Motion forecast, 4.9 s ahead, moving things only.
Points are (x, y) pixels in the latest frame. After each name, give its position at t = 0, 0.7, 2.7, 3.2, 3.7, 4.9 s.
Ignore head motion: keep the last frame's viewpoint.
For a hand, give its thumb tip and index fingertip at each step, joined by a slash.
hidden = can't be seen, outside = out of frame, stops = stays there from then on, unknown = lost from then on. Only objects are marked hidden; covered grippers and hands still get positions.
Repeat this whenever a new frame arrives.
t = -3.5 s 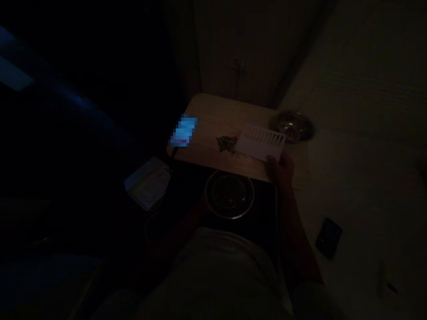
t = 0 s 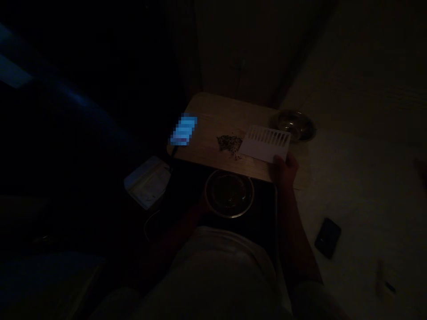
white slotted plastic scraper: (266, 144) (266, 145) (265, 148) (261, 149) (262, 147) (260, 151)

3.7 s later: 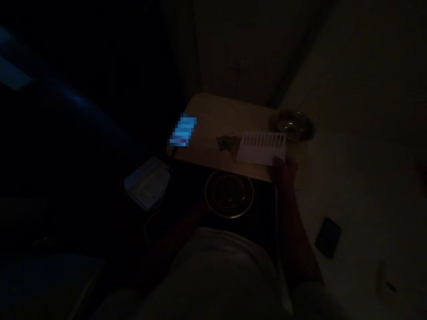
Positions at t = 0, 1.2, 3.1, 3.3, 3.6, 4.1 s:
white slotted plastic scraper: (262, 148) (259, 151) (268, 156) (271, 150) (269, 145) (265, 146)
right hand: (275, 158)/(275, 155) (274, 160)/(275, 156) (287, 165)/(288, 164) (286, 162)/(287, 160) (282, 158)/(282, 154) (278, 158)/(278, 154)

